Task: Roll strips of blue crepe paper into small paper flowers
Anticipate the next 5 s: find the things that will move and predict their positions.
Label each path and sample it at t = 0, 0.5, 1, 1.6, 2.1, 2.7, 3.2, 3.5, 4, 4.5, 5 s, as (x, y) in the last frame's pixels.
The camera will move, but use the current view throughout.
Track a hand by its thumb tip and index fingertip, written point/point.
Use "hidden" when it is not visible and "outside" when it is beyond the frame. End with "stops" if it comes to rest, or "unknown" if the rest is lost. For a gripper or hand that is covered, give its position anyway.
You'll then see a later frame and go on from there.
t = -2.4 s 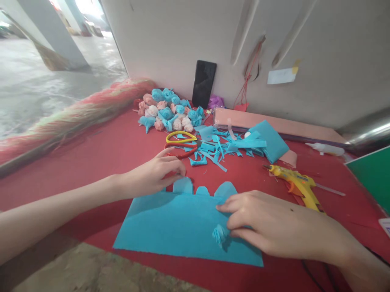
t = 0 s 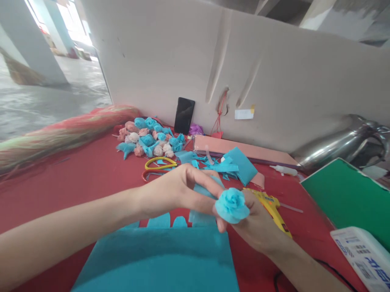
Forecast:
blue crepe paper flower on a stem: (232, 205) (240, 202) (247, 199) (240, 205) (241, 210) (238, 204) (235, 197) (236, 199) (235, 191) (237, 175) (232, 182)
blue crepe paper petal: (206, 187) (209, 180) (221, 172) (234, 191) (237, 194) (228, 190) (226, 182) (226, 183) (225, 179) (225, 188) (219, 198)
left hand: (226, 215)/(232, 219) (225, 198)/(239, 199) (220, 176)/(230, 182) (228, 198)/(253, 213) (235, 211)/(253, 225) (236, 204)/(243, 226) (232, 200)/(235, 226) (232, 201)/(232, 227) (231, 196)/(243, 214) (217, 174)/(215, 182) (220, 178)/(213, 183)
right hand: (221, 215)/(215, 242) (227, 196)/(224, 217) (229, 195)/(216, 206) (226, 201)/(210, 210) (225, 200)/(209, 203) (225, 200)/(219, 202) (222, 197)/(222, 212) (221, 197)/(221, 210) (219, 197)/(214, 211) (232, 192)/(223, 197) (221, 196)/(216, 189)

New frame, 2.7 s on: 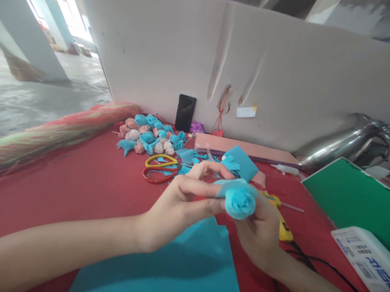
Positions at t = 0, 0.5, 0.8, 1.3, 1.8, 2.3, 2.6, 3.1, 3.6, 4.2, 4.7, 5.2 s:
blue crepe paper flower on a stem: (240, 202) (237, 195) (238, 197) (238, 189) (239, 172) (234, 180) (234, 183) (234, 186) (231, 188) (237, 187) (244, 187) (242, 192)
blue crepe paper petal: (230, 187) (228, 179) (228, 181) (227, 177) (227, 185) (221, 195) (219, 200) (218, 205) (216, 210) (220, 198) (227, 197) (232, 210)
left hand: (238, 202)/(246, 225) (234, 198)/(238, 225) (234, 199)/(234, 225) (233, 194)/(246, 212) (218, 172)/(217, 180) (222, 176)/(215, 181) (216, 175)/(213, 184) (214, 179)/(218, 192) (210, 174)/(212, 186) (218, 189)/(211, 191) (207, 174)/(219, 171) (237, 208)/(223, 207)
right hand: (227, 198)/(221, 200) (224, 194)/(223, 210) (222, 195)/(223, 208) (220, 195)/(215, 209) (234, 190)/(224, 195) (223, 194)/(218, 187) (222, 199)/(217, 206) (219, 206)/(216, 215) (219, 206)/(211, 217) (223, 203)/(216, 208) (232, 201)/(222, 220) (233, 203)/(224, 209)

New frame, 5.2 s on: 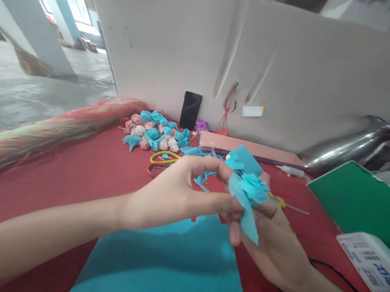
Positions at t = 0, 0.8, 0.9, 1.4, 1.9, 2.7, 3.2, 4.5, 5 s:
blue crepe paper flower on a stem: (254, 190) (251, 186) (252, 187) (246, 188) (249, 193) (253, 237) (249, 227) hidden hidden
blue crepe paper petal: (244, 208) (241, 207) (241, 208) (237, 206) (234, 189) (256, 216) (251, 207) (232, 202) (228, 203)
left hand: (248, 206)/(233, 205) (247, 197)/(246, 221) (248, 199)/(250, 217) (242, 199)/(246, 205) (239, 205)/(244, 208) (249, 211)/(246, 226) (237, 197)/(243, 213) unknown
right hand: (245, 201)/(235, 206) (232, 200)/(223, 208) (233, 202)/(226, 214) (234, 204)/(222, 207) (228, 205)/(220, 202) (246, 223)/(232, 231) (244, 216)/(231, 229) (247, 214)/(233, 227) (246, 210)/(229, 218)

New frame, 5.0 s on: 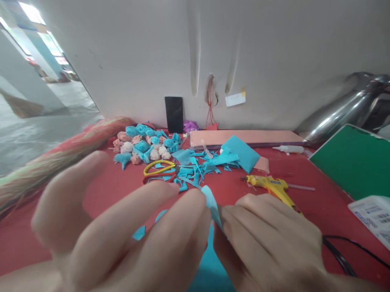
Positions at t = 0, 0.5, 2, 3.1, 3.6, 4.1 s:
blue crepe paper flower on a stem: hidden hidden (194, 222) (201, 214) (211, 204) (201, 208)
blue crepe paper petal: (211, 204) (211, 212) (209, 219) (221, 218) (233, 215) (220, 215)
right hand: (226, 208)/(215, 219) (221, 211)/(213, 218) (217, 225)/(220, 234) (226, 222)/(223, 256) (221, 221)/(222, 261) (222, 213)/(216, 244)

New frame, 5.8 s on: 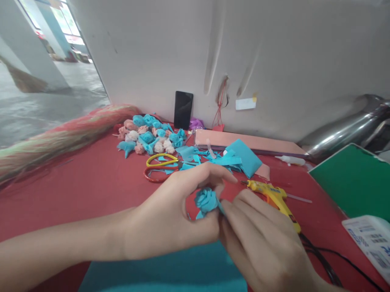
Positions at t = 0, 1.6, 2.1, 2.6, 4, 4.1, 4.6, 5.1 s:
blue crepe paper flower on a stem: (207, 200) (211, 262) (211, 263) (209, 255) (197, 211) (198, 211) (195, 202) (199, 203)
left hand: (215, 212)/(237, 188) (199, 232)/(202, 250) (197, 231)/(203, 250) (210, 207)/(210, 223) (191, 215)/(210, 215) (193, 213)/(209, 219) (197, 203)/(208, 208) (199, 208)/(207, 209)
right hand: (232, 210)/(220, 225) (224, 234)/(202, 216) unknown

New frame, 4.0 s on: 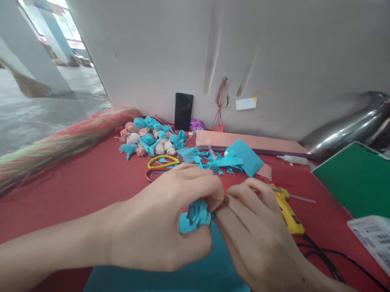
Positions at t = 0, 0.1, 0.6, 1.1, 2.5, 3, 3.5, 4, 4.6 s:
blue crepe paper flower on a stem: (199, 213) (199, 213) (196, 204) (200, 205) (201, 197) (216, 182) (233, 215) (244, 192) (242, 195)
left hand: (193, 217)/(211, 217) (194, 216)/(210, 221) (198, 205)/(209, 210) (200, 210)/(208, 212) (203, 196)/(207, 201) (205, 167)/(215, 174) (214, 175)/(225, 200) (224, 181)/(232, 196) (232, 186)/(221, 209)
right hand: (228, 215)/(210, 218) (228, 215)/(211, 220) (224, 210)/(211, 208) (226, 208)/(214, 215) (218, 204)/(212, 204) (230, 185)/(215, 192) (233, 192)/(217, 211) unknown

